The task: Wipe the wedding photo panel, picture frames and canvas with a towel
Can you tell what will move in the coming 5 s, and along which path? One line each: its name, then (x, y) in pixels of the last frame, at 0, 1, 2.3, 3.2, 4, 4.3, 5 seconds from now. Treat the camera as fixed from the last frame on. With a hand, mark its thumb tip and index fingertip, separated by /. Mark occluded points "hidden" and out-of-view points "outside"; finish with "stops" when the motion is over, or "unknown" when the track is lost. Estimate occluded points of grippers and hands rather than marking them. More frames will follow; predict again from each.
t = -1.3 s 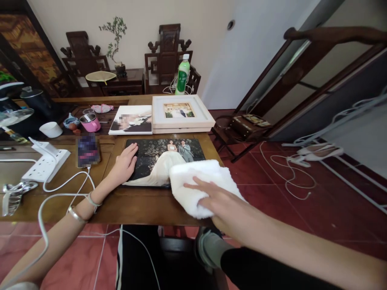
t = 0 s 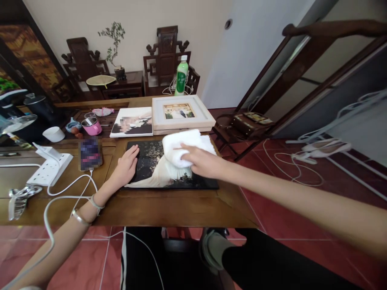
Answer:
white towel: (186, 148) (175, 145) (168, 149) (162, 138) (171, 145) (156, 162) (161, 141)
left hand: (137, 158)/(142, 149) (137, 159)/(141, 150) (138, 159)/(142, 150) (136, 159)/(142, 149) (137, 159)/(142, 149) (128, 149)/(134, 143) (139, 158)/(143, 153)
right hand: (196, 163)/(181, 166) (180, 159)/(166, 161) (166, 165)/(153, 163) (159, 149)/(150, 149) (165, 160)/(154, 157) (152, 182)/(139, 181) (156, 146)/(148, 149)

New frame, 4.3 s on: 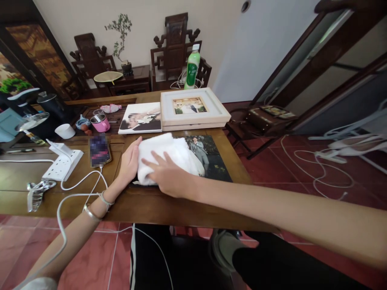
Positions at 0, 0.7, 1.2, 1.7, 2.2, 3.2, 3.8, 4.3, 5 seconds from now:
white towel: (166, 159) (171, 137) (172, 135) (206, 136) (214, 159) (220, 188) (204, 132) (224, 192) (204, 151)
left hand: (137, 146)/(143, 139) (149, 154)/(152, 150) (149, 157)/(152, 150) (149, 157)/(152, 149) (150, 158)/(152, 149) (148, 157)/(152, 149) (149, 157)/(152, 149) (147, 157)/(152, 150) (146, 158)/(150, 150)
right hand: (161, 179)/(149, 178) (166, 142)/(158, 145) (172, 143)/(163, 147) (213, 152)/(200, 152) (222, 180)/(206, 182) (230, 214)/(228, 227) (217, 147)/(204, 148) (245, 221)/(236, 233) (211, 168)/(195, 169)

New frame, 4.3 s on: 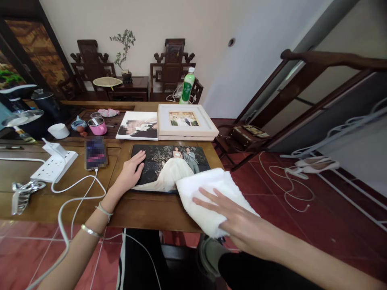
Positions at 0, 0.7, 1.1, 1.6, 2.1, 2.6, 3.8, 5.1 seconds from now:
white towel: (213, 199) (196, 161) (190, 186) (188, 152) (190, 187) (181, 143) (178, 177) (175, 164)
right hand: (230, 225)/(222, 236) (202, 177)/(187, 176) (197, 207)/(183, 210) (189, 167)/(175, 166) (195, 214)/(179, 214) (183, 156)/(171, 156) (176, 201)/(161, 198) (175, 182)/(159, 179)

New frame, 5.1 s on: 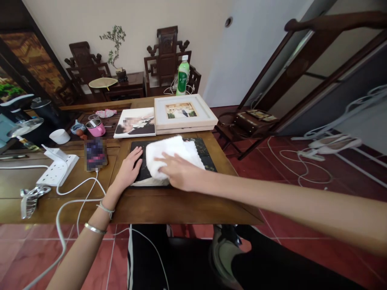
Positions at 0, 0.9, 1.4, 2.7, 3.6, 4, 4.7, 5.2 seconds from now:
white towel: (172, 158) (177, 157) (161, 174) (196, 138) (198, 143) (197, 139) (197, 153) (197, 144)
left hand: (142, 159)/(145, 151) (142, 158)/(145, 148) (131, 154)/(139, 145) (150, 166)/(148, 152) (148, 164)/(147, 152) stops
right hand: (173, 176)/(158, 175) (177, 175)/(162, 174) (162, 198)/(153, 200) (205, 150)/(194, 152) (210, 159)/(197, 161) (208, 154)/(195, 157) (212, 169)/(200, 175) (206, 162)/(193, 164)

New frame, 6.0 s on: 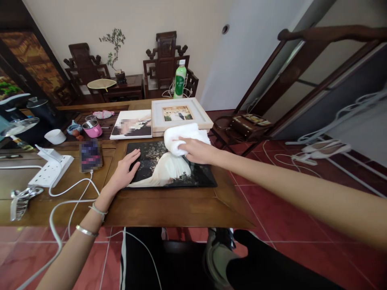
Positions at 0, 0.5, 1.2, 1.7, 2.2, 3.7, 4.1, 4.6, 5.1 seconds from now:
white towel: (184, 139) (194, 181) (176, 141) (186, 192) (172, 139) (166, 158) (167, 174) (157, 138) (169, 185)
right hand: (190, 153)/(180, 155) (194, 206)/(184, 207) (178, 154)/(167, 154) (186, 224)/(172, 218) (174, 149)/(165, 151) (165, 177)/(152, 175) (169, 196)/(154, 196) (155, 151)/(147, 150) (169, 216)/(158, 212)

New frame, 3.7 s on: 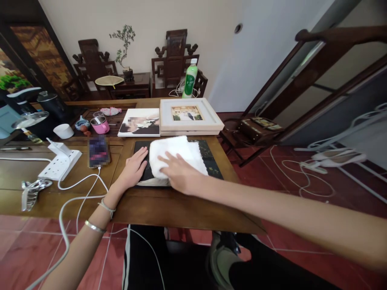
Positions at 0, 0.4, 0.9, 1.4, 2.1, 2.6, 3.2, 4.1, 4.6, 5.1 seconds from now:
white towel: (175, 158) (176, 174) (167, 137) (177, 185) (171, 149) (172, 183) (152, 139) (204, 151) (200, 150) (199, 138)
right hand: (174, 177)/(160, 173) (178, 196)/(162, 195) (164, 149)/(155, 148) (177, 216)/(165, 211) (164, 165)/(153, 160) (179, 209)/(166, 212) (148, 146)/(143, 149) (210, 172)/(196, 171) (206, 170)/(194, 169) (204, 154)/(197, 154)

